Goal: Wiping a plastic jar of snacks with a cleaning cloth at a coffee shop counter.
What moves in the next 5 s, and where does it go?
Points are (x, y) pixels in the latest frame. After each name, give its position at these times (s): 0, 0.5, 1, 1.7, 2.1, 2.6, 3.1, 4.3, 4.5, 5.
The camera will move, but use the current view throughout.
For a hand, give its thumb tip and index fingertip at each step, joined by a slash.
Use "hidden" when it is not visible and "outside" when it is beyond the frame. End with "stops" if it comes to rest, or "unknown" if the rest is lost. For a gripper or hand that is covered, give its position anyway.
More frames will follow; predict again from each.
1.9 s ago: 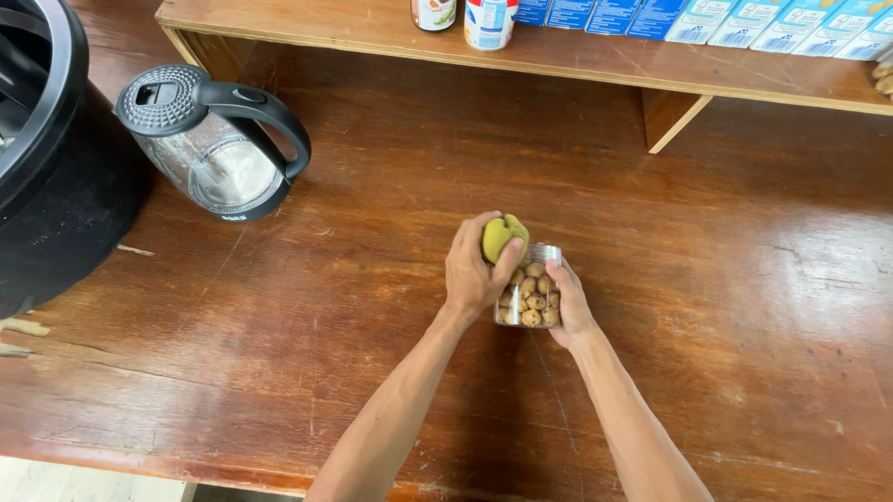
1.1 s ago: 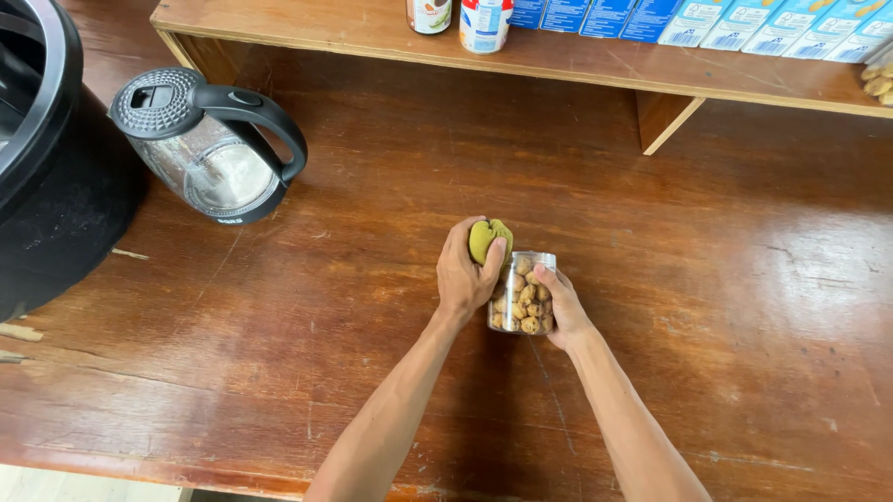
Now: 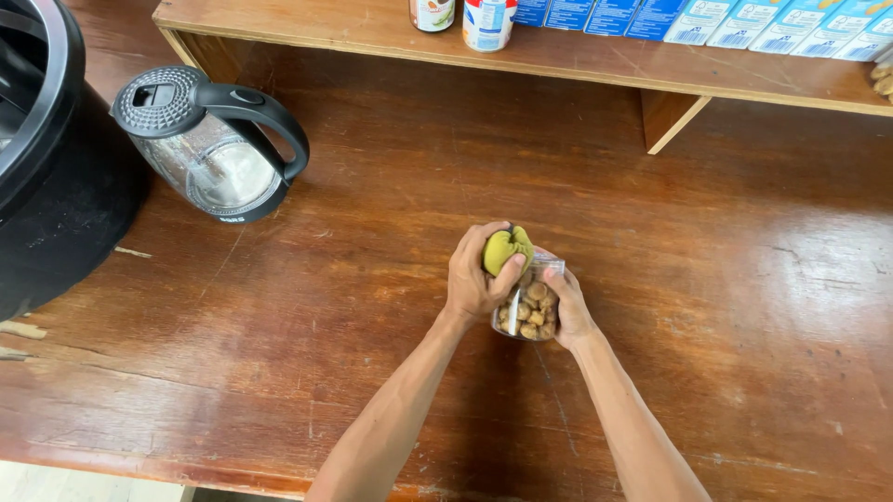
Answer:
clear plastic snack jar: (529, 301) (528, 282) (537, 287) (553, 309) (548, 308) (548, 287) (545, 290) (541, 290) (539, 290) (548, 288)
yellow-green cleaning cloth: (507, 250) (490, 241) (510, 241) (576, 271) (580, 274) (548, 293) (539, 282) (531, 280) (531, 266) (551, 291)
left hand: (523, 255)/(508, 224) (497, 237)/(489, 216) (527, 248)/(515, 218) (579, 290)/(584, 254) (583, 291)/(589, 254) (563, 313)/(560, 281) (553, 295)/(551, 268) (548, 301)/(539, 268) (543, 287)/(533, 256) (566, 311)/(562, 280)
right hand: (542, 263)/(527, 252) (518, 307)/(543, 233) (522, 324)/(555, 241) (511, 314)/(528, 264) (518, 316)/(538, 259) (521, 313)/(551, 249) (519, 321)/(550, 247) (519, 323)/(550, 249) (516, 324)/(547, 249) (514, 323)/(542, 254)

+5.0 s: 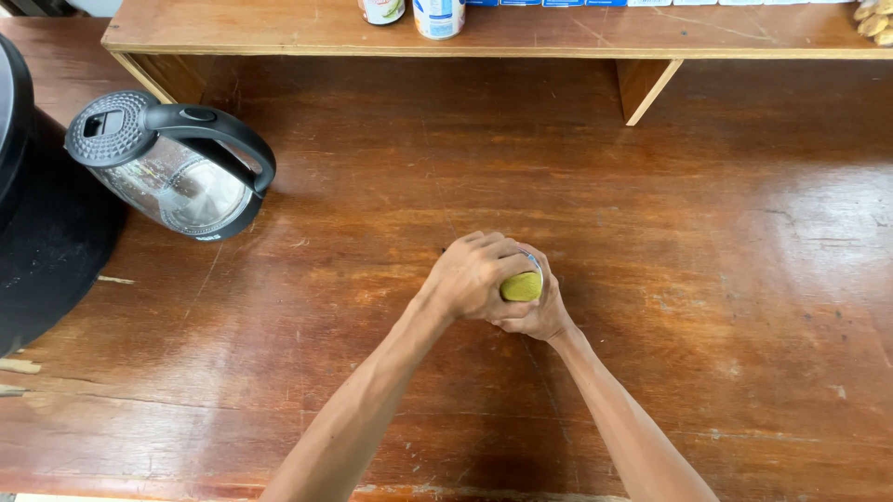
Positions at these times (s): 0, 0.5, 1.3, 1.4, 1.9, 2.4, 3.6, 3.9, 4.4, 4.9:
yellow-green cleaning cloth: (519, 286) (503, 228) (498, 232) (509, 233) (504, 236) (510, 234) (530, 244) (528, 243) (516, 231) (525, 251)
left hand: (536, 304)/(529, 273) (517, 246)/(494, 225) (510, 248)/(491, 227) (521, 246)/(501, 228) (517, 252)/(495, 230) (521, 248)/(499, 225) (539, 258)/(520, 235) (540, 257)/(521, 230) (529, 244)/(510, 216) (529, 268)/(523, 236)
right hand: (488, 321)/(510, 246) (487, 326)/(515, 247) (486, 326)/(516, 244) (486, 325)/(515, 247) (492, 322)/(518, 247) (492, 321)/(518, 245) (490, 322)/(524, 251) (486, 329)/(504, 270) (481, 328)/(505, 264) (487, 327)/(510, 272)

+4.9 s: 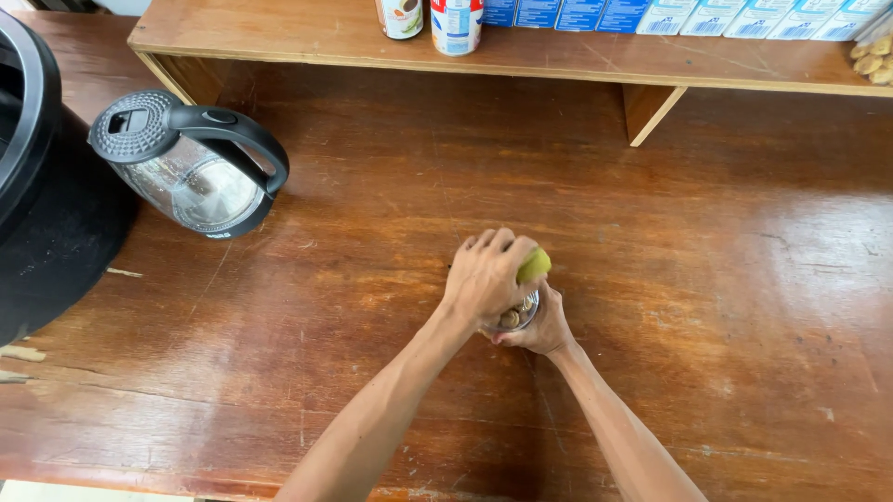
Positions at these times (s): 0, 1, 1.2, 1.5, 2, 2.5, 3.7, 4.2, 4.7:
left hand: (536, 281)/(532, 250) (542, 282)/(532, 251) (531, 264)/(514, 242) (549, 280)/(536, 251) (552, 281)/(539, 252) (552, 281)/(539, 251) (543, 267)/(529, 243) stops

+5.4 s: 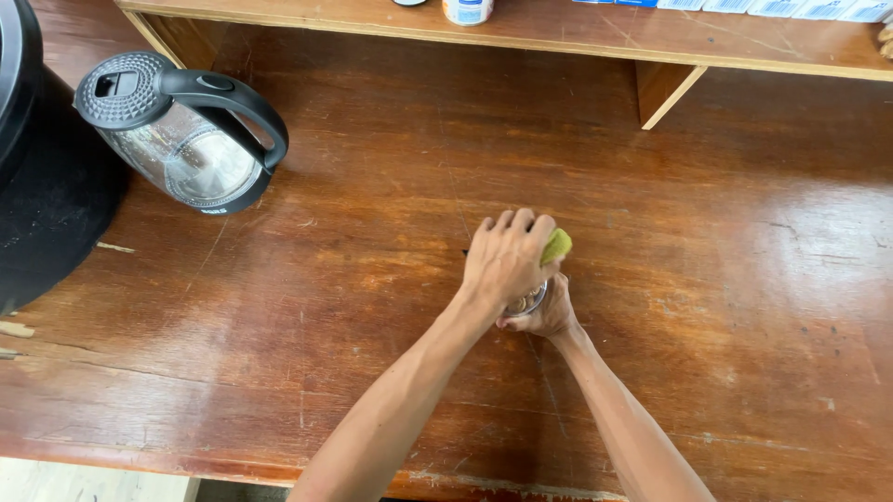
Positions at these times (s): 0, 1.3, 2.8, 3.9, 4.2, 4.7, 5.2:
clear plastic snack jar: (526, 298) (522, 285) (516, 286) (512, 286) (520, 300) (512, 286) (520, 294)
yellow-green cleaning cloth: (554, 247) (520, 273) (513, 269) (510, 253) (560, 260) (518, 226) (548, 248)
left hand: (555, 261)/(543, 233) (540, 284)/(529, 249) (528, 279)/(515, 254) (523, 268)/(513, 237) (561, 281)/(556, 246) (526, 242)/(509, 218) (553, 263)/(542, 234)
right hand: (495, 321)/(516, 269) (499, 320)/(525, 250) (492, 319)/(518, 248) (494, 321)/(519, 251) (499, 318)/(510, 269) (496, 324)/(522, 251) (490, 317)/(529, 268)

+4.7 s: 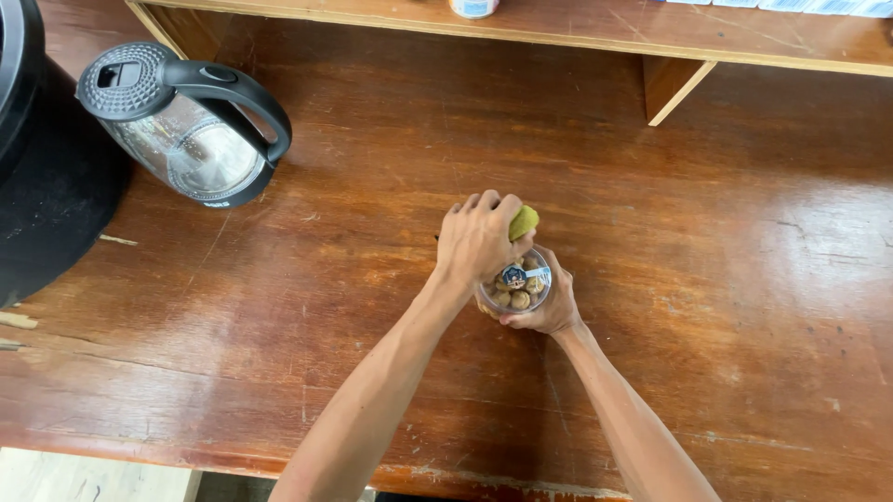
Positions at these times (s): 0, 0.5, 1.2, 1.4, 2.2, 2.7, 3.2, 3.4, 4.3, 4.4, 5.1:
clear plastic snack jar: (515, 283) (523, 291) (517, 308) (515, 290) (506, 285) (510, 292) (513, 292) (520, 289) (510, 288) (510, 289) (516, 307)
yellow-green cleaning cloth: (522, 223) (553, 245) (558, 275) (538, 231) (493, 224) (521, 258) (515, 270) (517, 285) (503, 249) (517, 247) (554, 270)
left hand: (530, 240)/(513, 215) (557, 261)/(546, 231) (564, 289)/(559, 258) (542, 246)/(527, 224) (506, 238)/(490, 215) (533, 273)/(525, 240) (525, 289)/(514, 259) (521, 309)/(518, 275) (520, 266)/(504, 241) (527, 266)/(513, 241) (557, 294)/(546, 259)
right hand: (499, 321)/(526, 248) (493, 314)/(532, 265) (493, 320)/(500, 295) (489, 329)/(507, 270) (490, 326)/(512, 253) (492, 325)/(516, 260) (493, 324)/(516, 251) (495, 327)/(518, 249) (492, 327)/(514, 251) (487, 329)/(508, 254) (481, 318)/(508, 279)

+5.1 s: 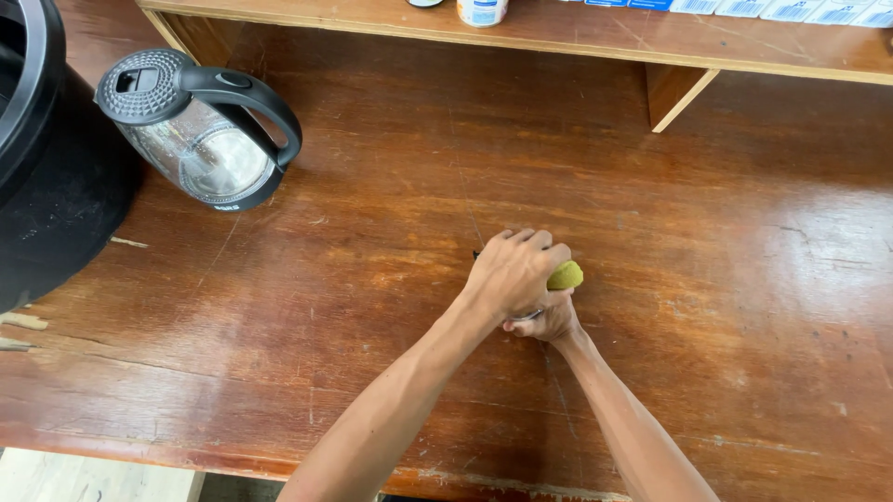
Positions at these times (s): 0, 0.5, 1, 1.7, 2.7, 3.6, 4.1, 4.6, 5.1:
clear plastic snack jar: (525, 311) (524, 301) (516, 303) (514, 297) (520, 305) (519, 291) stops
yellow-green cleaning cloth: (564, 275) (545, 252) (542, 239) (539, 239) (545, 266) (516, 266) (524, 285) stops
left hand: (566, 298)/(555, 263) (549, 266)/(530, 248) (547, 257)/(531, 231) (547, 255)/(539, 221) (559, 279)/(549, 248) (532, 275)/(521, 249) (533, 294)/(525, 269) (527, 302)/(525, 274) (527, 304)/(526, 275)
right hand: (490, 321)/(517, 284) (490, 333)/(516, 271) (503, 336)/(529, 268) (485, 331)/(515, 274) (487, 324)/(518, 271) (490, 320)/(526, 251) stops

